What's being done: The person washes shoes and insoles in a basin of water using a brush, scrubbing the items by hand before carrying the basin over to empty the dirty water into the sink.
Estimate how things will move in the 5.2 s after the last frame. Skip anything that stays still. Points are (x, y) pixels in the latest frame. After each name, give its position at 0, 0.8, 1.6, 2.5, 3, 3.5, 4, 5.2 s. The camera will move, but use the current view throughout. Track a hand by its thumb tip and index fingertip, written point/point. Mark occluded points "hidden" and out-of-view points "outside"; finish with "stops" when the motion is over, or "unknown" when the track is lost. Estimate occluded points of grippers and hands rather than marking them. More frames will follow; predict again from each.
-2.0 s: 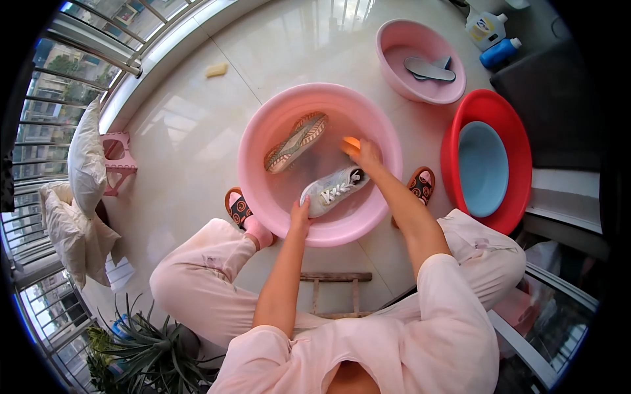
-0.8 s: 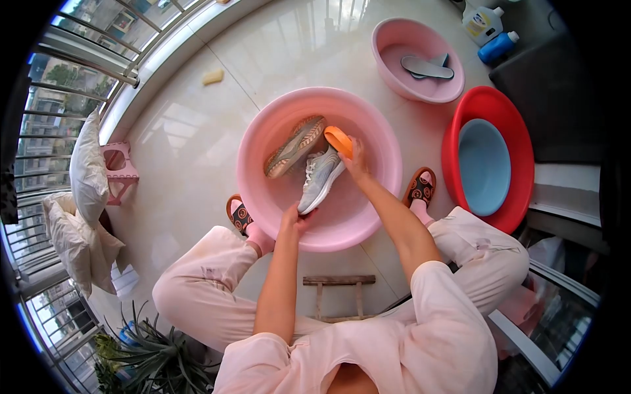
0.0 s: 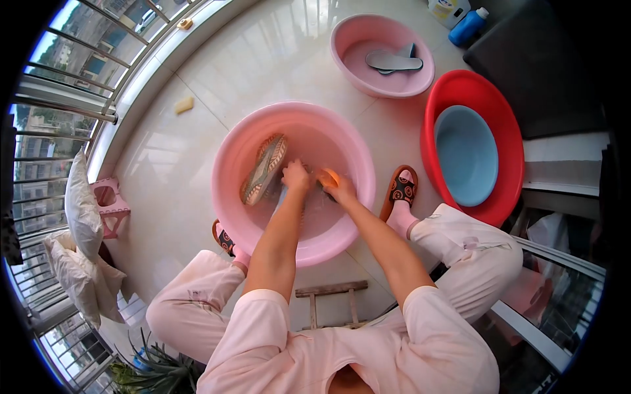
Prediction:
gray and white sneaker: (294, 187) (285, 235) (282, 203) (299, 188) (294, 193) (297, 185) (304, 193) (273, 169)
orange scrub brush: (328, 180) (300, 216) (320, 162) stops
left hand: (312, 173)/(302, 166) (290, 232)/(287, 230) (268, 226)/(273, 214) (286, 217)/(279, 213) (277, 215)/(273, 210) (290, 238)/(286, 229) stops
right hand: (322, 187)/(335, 178) (303, 231)/(312, 214) (299, 198)/(312, 181) (298, 212)/(303, 185) (293, 215)/(299, 187) (299, 213)/(301, 182) (302, 210)/(306, 186) (271, 219)/(271, 173)

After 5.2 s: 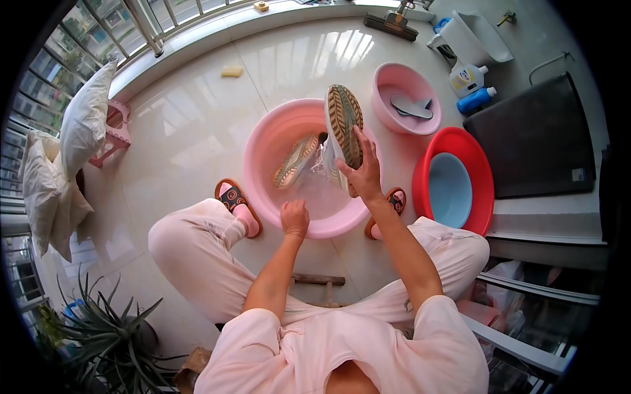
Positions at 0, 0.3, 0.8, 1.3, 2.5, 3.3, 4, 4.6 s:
gray and white sneaker: (343, 133) (336, 155) (339, 151) (335, 149) (412, 110) (404, 96) stops
gray and white sneaker: (297, 162) (297, 162) (297, 162) (297, 162) (297, 162) (298, 161) (307, 181) (312, 180)
orange scrub brush: (322, 138) (322, 138) (322, 138) (322, 138) (322, 138) (334, 155) (329, 157) (309, 177)
left hand: (304, 208)/(304, 203) (304, 207)/(304, 202) (306, 207)/(306, 203) (305, 209)/(305, 204) (305, 209)/(306, 205) (299, 181)/(284, 175) (296, 189)/(304, 190) (298, 186)/(306, 188)
right hand: (338, 162)/(357, 128) (333, 169)/(346, 146) (354, 153)/(361, 134) (368, 144)/(365, 127) (433, 105)/(427, 106) (336, 167)/(344, 152) (330, 151)/(332, 147) (315, 186)/(308, 168)

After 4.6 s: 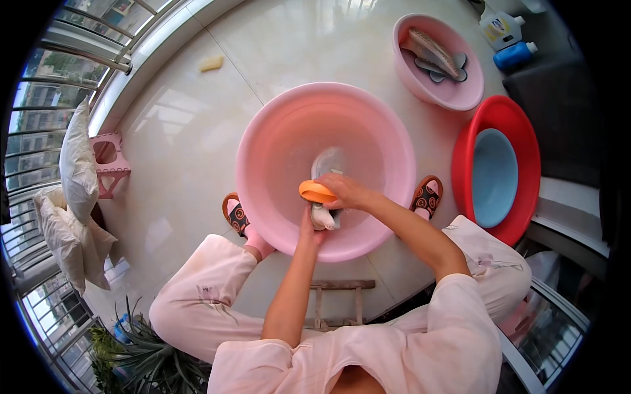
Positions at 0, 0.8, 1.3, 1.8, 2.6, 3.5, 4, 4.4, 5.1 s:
gray and white sneaker: (326, 187) (321, 193) (317, 191) (323, 188) (324, 180) (318, 166) (326, 157) (311, 136) (290, 112)
orange scrub brush: (318, 192) (334, 162) (334, 177) (325, 173) (345, 151) (378, 177) (386, 190) (417, 205) (443, 225)
left hand: (308, 201)/(320, 197) (306, 200)/(326, 201) (307, 199)/(328, 197) (303, 193)/(316, 191) (310, 194)/(329, 195) (330, 199)/(328, 178) (339, 204)/(329, 171) (340, 229)/(322, 185) (335, 242)/(299, 191)
right hand: (327, 203)/(316, 182) (336, 174)/(337, 152) (332, 187)/(339, 166) (332, 188)/(326, 162) (340, 161)/(348, 142) (375, 191)/(383, 168) (381, 201)/(392, 177) (404, 213)/(423, 182) (429, 226)/(447, 192)

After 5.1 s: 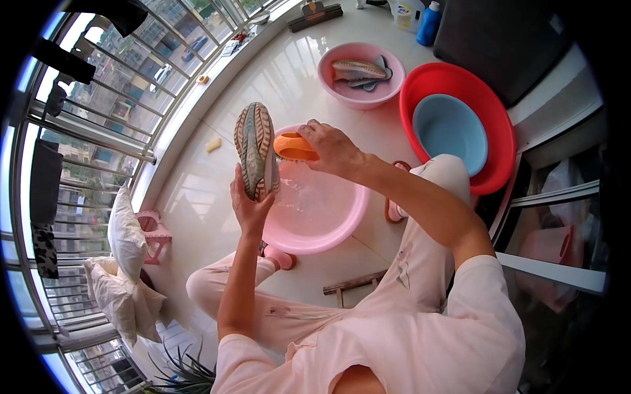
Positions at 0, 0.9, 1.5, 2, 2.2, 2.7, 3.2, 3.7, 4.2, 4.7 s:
gray and white sneaker: (256, 152) (269, 172) (293, 161) (363, 86) stops
orange scrub brush: (296, 148) (307, 154) (340, 162) (353, 159) (342, 154) (324, 186) (294, 192) (236, 166) (245, 174) (252, 207)
large pink basin: (306, 192) (306, 192) (306, 192) (306, 192) (306, 192) (306, 192) (306, 192) (306, 192) (306, 189) (312, 209)
left hand: (273, 192)/(239, 164) (278, 199)/(254, 183) (303, 165)/(288, 160) (334, 126)/(321, 115) (291, 162)/(287, 146) (306, 217)/(295, 205) (295, 185)/(292, 177) (228, 164)/(231, 159) (238, 164)/(241, 166) (244, 201)/(247, 203)
right hand: (312, 159)/(301, 136) (321, 166)/(312, 141) (354, 174)/(348, 152) (364, 170)/(361, 149) (343, 160)/(338, 142) (318, 189)/(330, 172) (320, 208)/(309, 177) (347, 145)/(341, 134) (337, 139)/(336, 130) (352, 159)/(362, 160)

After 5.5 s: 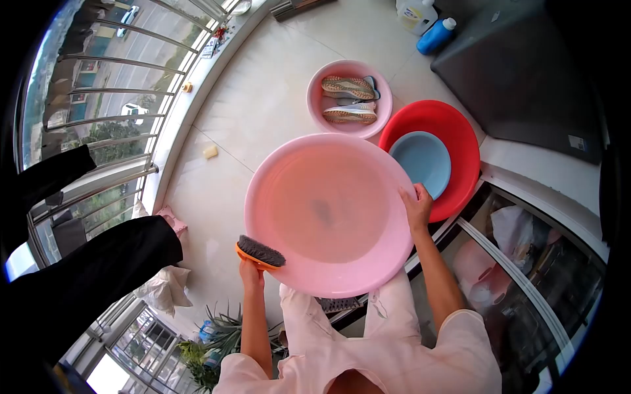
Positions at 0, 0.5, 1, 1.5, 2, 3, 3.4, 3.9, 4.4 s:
orange scrub brush: (260, 253) (335, 228) (417, 116) outside outside outside outside outside outside
large pink basin: (330, 215) (432, 205) (467, 204) (446, 128) (410, 27) outside outside outside outside
left hand: (248, 250)/(252, 245) (312, 216)/(323, 218) (398, 75)/(389, 89) outside outside outside outside outside outside
right hand: (402, 189)/(409, 193) (533, 210)/(532, 217) (550, 249)/(546, 257) (556, 177)/(551, 194) (523, 31)/(526, 45) outside outside outside outside

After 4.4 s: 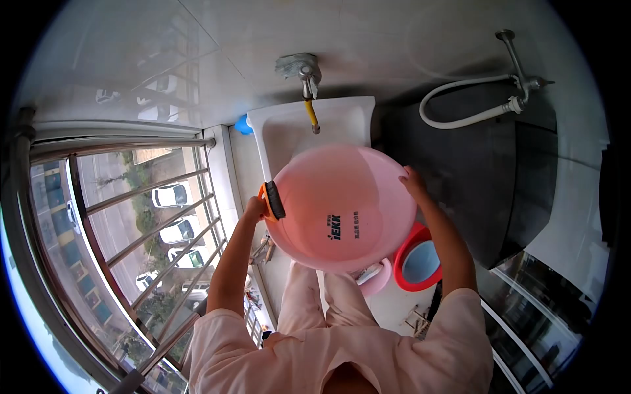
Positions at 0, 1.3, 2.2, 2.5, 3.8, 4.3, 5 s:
orange scrub brush: (272, 201) (271, 207) (258, 201) (261, 200) (582, 296) hidden hidden
large pink basin: (340, 209) (342, 208) (341, 213) (347, 188) (333, 185) (334, 188) (336, 192)
left hand: (267, 205)/(268, 205) (266, 202)/(271, 201) (257, 197)/(262, 203) (259, 185)/(261, 180) unknown
right hand: (399, 176)/(403, 169) (401, 177)/(404, 167) (405, 165)/(409, 159) (413, 184)/(413, 180) (372, 216)/(371, 217) unknown

